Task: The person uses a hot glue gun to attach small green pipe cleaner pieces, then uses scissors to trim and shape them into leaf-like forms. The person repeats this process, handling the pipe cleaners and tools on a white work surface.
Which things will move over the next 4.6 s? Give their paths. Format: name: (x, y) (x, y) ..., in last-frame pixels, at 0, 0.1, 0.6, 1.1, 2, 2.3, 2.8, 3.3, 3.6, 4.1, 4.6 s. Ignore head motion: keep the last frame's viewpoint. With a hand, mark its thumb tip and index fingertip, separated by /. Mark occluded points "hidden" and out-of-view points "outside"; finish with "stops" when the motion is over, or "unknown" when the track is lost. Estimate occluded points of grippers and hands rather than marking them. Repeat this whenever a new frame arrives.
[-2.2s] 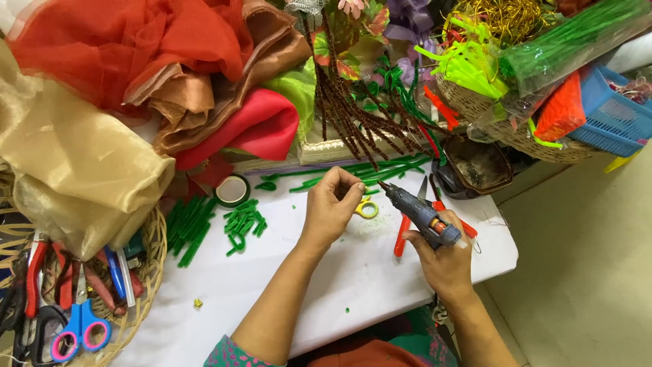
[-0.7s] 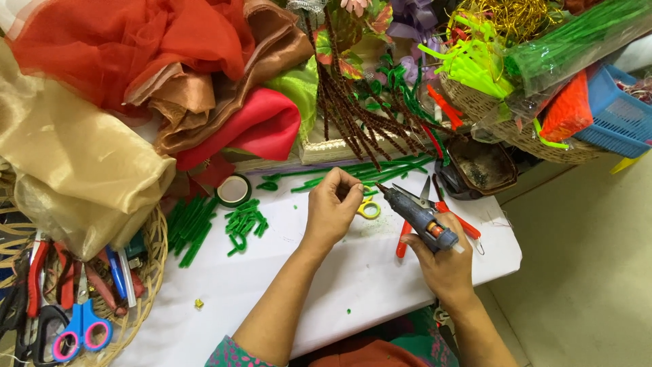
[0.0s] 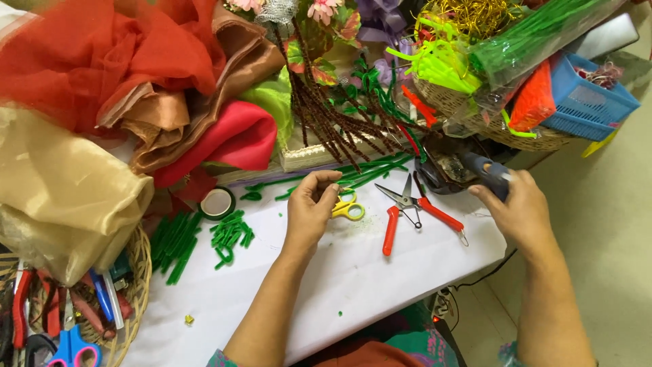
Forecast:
blue-grey hot glue gun: (489, 173) (481, 170) (462, 169) (470, 173) stops
small yellow-handled scissors: (339, 208) (339, 208) (339, 208) (339, 208) (362, 194) (344, 181) (337, 184) (337, 184) (337, 183) (338, 182) (333, 184)
green pipe cleaner leaf loop: (339, 189) (339, 186) (330, 184) (313, 205) (310, 211) (311, 211) (313, 210) (315, 209) (315, 210) (315, 211) hidden
left hand: (335, 186)/(340, 176) (332, 184)/(338, 179) (325, 181)/(331, 173) (309, 200)/(319, 191) (308, 218)/(314, 204) (309, 217)/(314, 206) (306, 215)/(313, 205) (306, 209)/(312, 212) stops
right hand: (473, 188)/(489, 172) (468, 185)/(489, 181) (454, 180)/(467, 172) (369, 229)/(367, 215) (366, 203)/(364, 190) (345, 194)/(341, 179) (339, 196)/(334, 186) (337, 198)/(334, 190) (337, 200)/(336, 193) (337, 197)/(337, 193) (330, 195)/(337, 194)

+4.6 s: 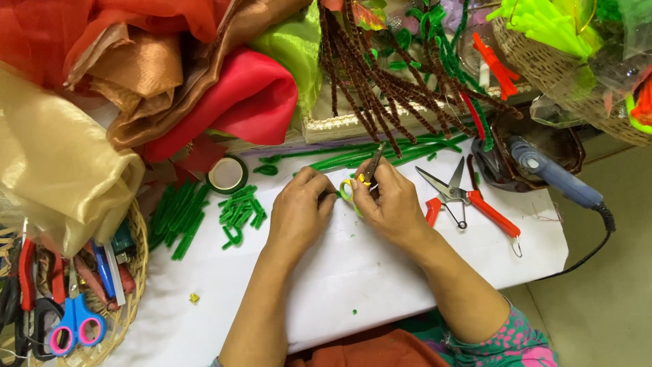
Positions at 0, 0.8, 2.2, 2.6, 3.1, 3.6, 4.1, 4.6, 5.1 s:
small yellow-handled scissors: (362, 179) (352, 186) (356, 184) (354, 185) (356, 185) (354, 185) (358, 184) (378, 178) (361, 185)
left hand: (331, 198)/(333, 195) (332, 197)/(330, 196) (331, 198)/(330, 197) (331, 197)/(330, 197) (332, 198)/(329, 199) (333, 198)/(329, 197) (331, 199)/(330, 195) (334, 209)/(335, 191) (336, 212)/(334, 202)
right hand: (357, 182)/(365, 181) (347, 186)/(355, 186) (351, 185)/(360, 186) (352, 186)/(357, 184) (352, 186)/(356, 183) (347, 186)/(353, 184) (354, 186)/(358, 183) (371, 178)/(373, 171) (351, 185)/(354, 178)

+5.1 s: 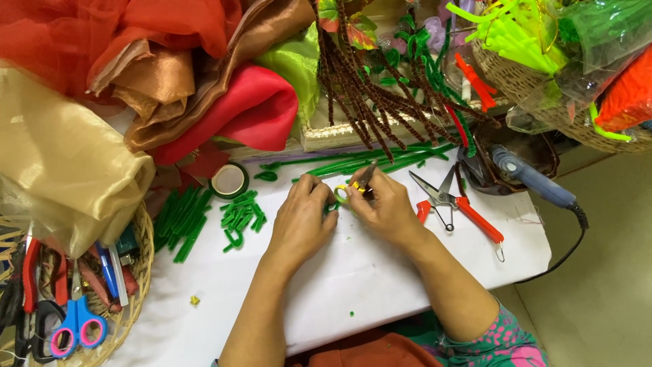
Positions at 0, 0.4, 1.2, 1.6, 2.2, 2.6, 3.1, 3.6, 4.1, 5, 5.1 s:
small yellow-handled scissors: (357, 187) (361, 186) (372, 181) (370, 189) (371, 193) (373, 195) (369, 192) (369, 192) (371, 195) (378, 189) (378, 189)
green pipe cleaner leaf loop: (332, 206) (333, 205) (314, 196) (335, 204) (335, 204) (335, 204) (340, 205) stops
left hand: (333, 214)/(330, 205) (338, 212)/(332, 201) (316, 203)/(314, 197) (313, 194)/(313, 180) (266, 221)/(257, 212) (262, 218)/(261, 213) (254, 208)/(257, 206) (252, 202)/(260, 200) (249, 205)/(256, 191) (285, 205)/(303, 199) (287, 204)/(306, 198)
right hand: (347, 188)/(350, 182) (354, 186)/(359, 185) (371, 177)/(367, 176) (366, 187)/(360, 167) (366, 200)/(361, 185) (362, 195)/(357, 184) (344, 216)/(338, 206) (337, 221)/(340, 208) (358, 200)/(360, 187) (368, 225)/(360, 209) (393, 238)/(387, 222)

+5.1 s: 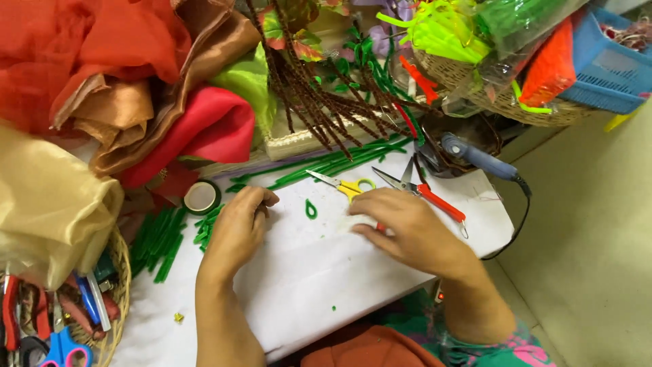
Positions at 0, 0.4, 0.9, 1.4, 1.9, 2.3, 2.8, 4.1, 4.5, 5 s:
blue-grey hot glue gun: (474, 156) (474, 156) (463, 150) (470, 184) (392, 208) (379, 215) (365, 211) (368, 212) (365, 213) (370, 207)
left hand: (258, 210)/(275, 202) (301, 222)/(293, 209) (308, 217)/(304, 212) (316, 212)/(304, 209) (319, 210)/(305, 207) (315, 228)/(311, 210) (312, 222)/(311, 214) stops
right hand: (353, 226)/(346, 212) (464, 175)/(497, 140) (446, 167)/(474, 166) (464, 216)/(475, 191) (389, 236)/(394, 212) (380, 242)/(384, 217) (366, 234)/(371, 222) (371, 233)/(381, 221) (370, 236)/(379, 225) (370, 232)/(382, 219)

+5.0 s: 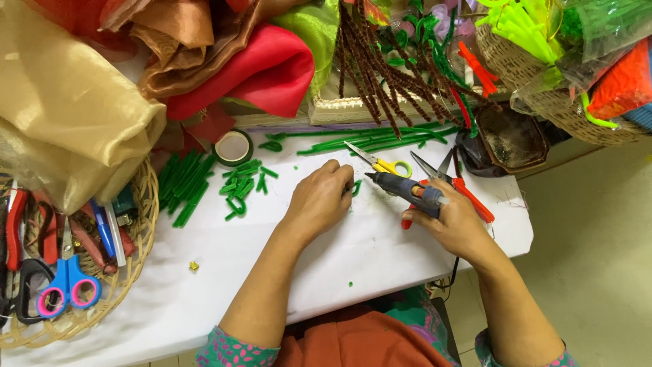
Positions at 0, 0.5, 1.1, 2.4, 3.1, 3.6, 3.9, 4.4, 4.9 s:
blue-grey hot glue gun: (406, 191) (405, 196) (403, 200) (402, 214) (402, 213) (405, 213) (410, 212) (509, 186) (527, 150)
left hand: (343, 193)/(349, 188) (345, 194)/(348, 188) (342, 192)/(347, 191) (343, 199)/(354, 193) (344, 198)/(356, 193) (344, 199)/(356, 194) (345, 199)/(356, 192) (346, 199)/(356, 197) (328, 176)/(350, 146)
right hand: (404, 215)/(417, 205) (405, 221)/(417, 208) (402, 224)/(414, 213) (404, 238)/(415, 227) (404, 238)/(416, 228) (405, 237)/(417, 229) (408, 236)/(422, 229) (494, 210)/(501, 211) (511, 173)/(539, 168)

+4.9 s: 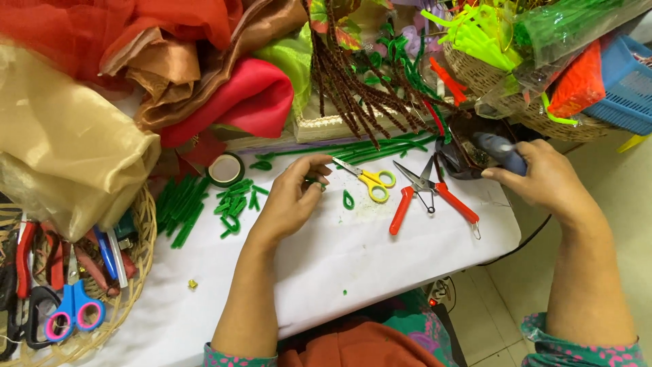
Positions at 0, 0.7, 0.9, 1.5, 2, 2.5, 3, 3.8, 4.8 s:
short green pipe cleaner piece: (320, 186) (312, 170) (319, 172) (343, 188) (362, 190) (356, 195) (350, 191) (348, 198) (350, 197)
left hand: (312, 189)/(331, 160) (307, 168)/(305, 161) (313, 171)/(312, 167) (339, 190)/(338, 188) (328, 187)/(330, 181) (324, 180)/(323, 176) (328, 189)/(332, 184) (331, 204)/(330, 189) (354, 234)/(351, 206)
right hand: (488, 174)/(514, 167) (385, 208)/(386, 196) (348, 219)/(361, 200) (347, 192)/(346, 184) (370, 193)/(364, 186) (357, 187)/(348, 183) (350, 178)/(348, 182) (345, 189)/(347, 189) (346, 188)/(345, 186)

